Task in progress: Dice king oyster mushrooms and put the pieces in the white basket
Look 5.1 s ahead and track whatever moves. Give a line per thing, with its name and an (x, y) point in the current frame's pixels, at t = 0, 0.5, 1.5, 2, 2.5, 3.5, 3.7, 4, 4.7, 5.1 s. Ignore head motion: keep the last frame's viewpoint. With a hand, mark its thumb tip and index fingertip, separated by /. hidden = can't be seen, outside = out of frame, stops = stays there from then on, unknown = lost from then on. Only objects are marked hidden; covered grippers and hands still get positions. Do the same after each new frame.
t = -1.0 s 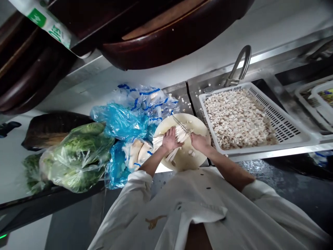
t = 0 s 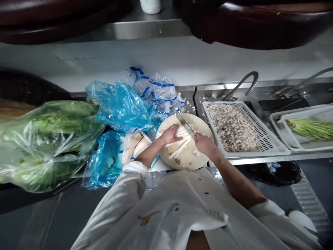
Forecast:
steel cleaver with black handle: (186, 126) (182, 129) (177, 130) (176, 132) (176, 134) (186, 137) (186, 137) (188, 137) (189, 138) (196, 150)
bunch of mushroom strips: (179, 138) (176, 140) (172, 140) (173, 143) (173, 146) (172, 139) stops
left hand: (182, 138)/(180, 127) (179, 138)/(179, 129) (174, 142)/(173, 133) (173, 144)/(169, 136) (180, 153)/(170, 134) (179, 144)/(176, 140) (180, 144)/(177, 142) (174, 138)/(173, 137) (189, 160)/(185, 151) (189, 159)/(186, 155)
right hand: (193, 136)/(194, 138) (190, 139)/(192, 140) (186, 142)/(188, 142) (185, 142)/(187, 144) (183, 145)/(185, 145) (197, 146)/(196, 147) (197, 146)/(196, 147) (198, 145)/(197, 147) (205, 143)/(206, 146) (211, 150)/(213, 151)

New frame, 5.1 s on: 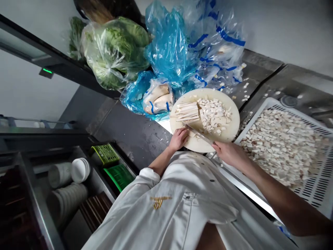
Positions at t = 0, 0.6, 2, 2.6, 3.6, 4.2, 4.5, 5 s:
steel cleaver with black handle: (200, 135) (207, 138) (198, 135) (217, 130) (195, 109) (193, 109) (189, 108) (188, 109)
left hand: (188, 136)/(190, 132) (187, 136)/(189, 132) (187, 135)/(188, 134) (192, 134)/(193, 128) (189, 119)/(190, 106) (183, 119)/(186, 113) (182, 119)/(187, 113) (180, 117)/(183, 113)
right hand: (213, 146)/(216, 149) (225, 148)/(228, 153) (212, 143)/(215, 146) (233, 147)/(234, 154) (196, 124)/(198, 126) (193, 125)/(195, 129) (189, 124)/(192, 127) (187, 124)/(191, 128)

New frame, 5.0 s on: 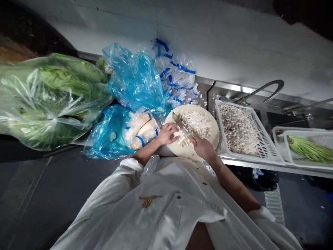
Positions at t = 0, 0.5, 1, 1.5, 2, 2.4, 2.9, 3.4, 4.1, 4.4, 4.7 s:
steel cleaver with black handle: (183, 127) (183, 131) (188, 132) (186, 135) (182, 133) (180, 136) (181, 141) (196, 141) (191, 138) (188, 143) (185, 146)
bunch of mushroom strips: (178, 135) (176, 134) (181, 135) (179, 137) (176, 142) hidden hidden hidden hidden hidden hidden
left hand: (178, 137)/(179, 132) (176, 137)/(177, 133) (187, 137)/(181, 125) (181, 139)/(182, 135) (179, 147)/(181, 142) (177, 148)/(178, 145) (176, 149)/(177, 146) (179, 111)/(176, 113) (177, 140)/(175, 139) (173, 147)/(174, 145) (173, 149)/(174, 147)
right hand: (192, 140)/(193, 141) (190, 144)/(190, 146) (195, 141)/(196, 144) (194, 145)/(194, 147) (192, 146)/(192, 148) (191, 148)/(192, 150) (193, 151)/(192, 153) (210, 151)/(206, 154) (202, 146)/(201, 150) (201, 152)/(201, 155) (199, 154)/(201, 157)

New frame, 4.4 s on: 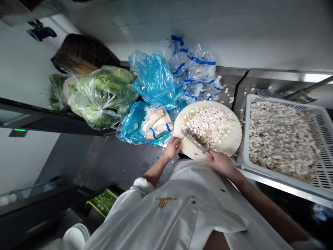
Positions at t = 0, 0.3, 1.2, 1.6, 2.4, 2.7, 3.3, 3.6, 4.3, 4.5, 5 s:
steel cleaver with black handle: (195, 142) (192, 144) (223, 146) (216, 153) outside outside (233, 141) (218, 146) outside outside (234, 135)
heap of diced mushroom pieces: (208, 125) (208, 125) (202, 123) (206, 124) (206, 122) (206, 122) (209, 124) (208, 123) (235, 133) (235, 133) (202, 124)
left hand: (180, 143)/(182, 141) (179, 144)/(181, 143) (219, 149)/(223, 135) (219, 142)/(221, 135) (301, 163)/(302, 161) (259, 129)/(259, 124) (228, 133)/(230, 125) (223, 133)/(225, 126) (310, 157)/(317, 155) (313, 156)/(317, 154) (204, 142)/(200, 128)
right hand: (207, 153)/(209, 157) (206, 155)/(208, 159) (224, 165)/(222, 168) (218, 158)/(222, 166) outside outside/(326, 201) (230, 157)/(228, 160) (216, 152)/(218, 158) outside outside (237, 155)/(234, 156)

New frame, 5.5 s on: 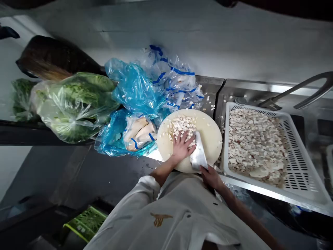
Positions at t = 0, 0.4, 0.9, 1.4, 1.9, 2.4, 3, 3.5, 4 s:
steel cleaver with black handle: (198, 151) (225, 166) (328, 181) (226, 139) (198, 138) (202, 150) (261, 174) outside (219, 142)
heap of diced mushroom pieces: (183, 131) (202, 140) (183, 129) (183, 129) (189, 135) (192, 139) (257, 143) (269, 151) hidden
left hand: (195, 148)/(194, 138) (222, 147)/(224, 142) (276, 146)/(279, 143) (189, 160)/(185, 146) (190, 148)/(191, 131) (199, 143)/(197, 137) (270, 148)/(267, 140) (278, 157)/(279, 143) (188, 144)/(183, 126)
right hand: (197, 166)/(200, 171) (229, 182)/(228, 184) (316, 206)/(318, 215) (226, 156)/(226, 159) (202, 154)/(202, 156) (202, 164)/(200, 166) (261, 190)/(257, 188) (310, 200)/(306, 204) (217, 159)/(218, 165)

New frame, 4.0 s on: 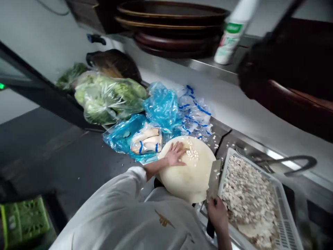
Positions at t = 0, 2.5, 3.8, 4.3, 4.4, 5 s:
steel cleaver with black handle: (214, 178) (194, 166) (195, 171) (195, 175) (195, 175) (193, 171)
whole king oyster mushroom: hidden hidden (149, 156) (186, 169) (187, 169) (184, 167)
clear blue-striped bag of mushrooms: (146, 140) hidden (154, 136) stops
right hand: (209, 195)/(208, 202) (193, 182)/(192, 185) (196, 189)/(193, 192) (197, 196)/(196, 190) (196, 197)/(195, 194) (193, 196)/(192, 200)

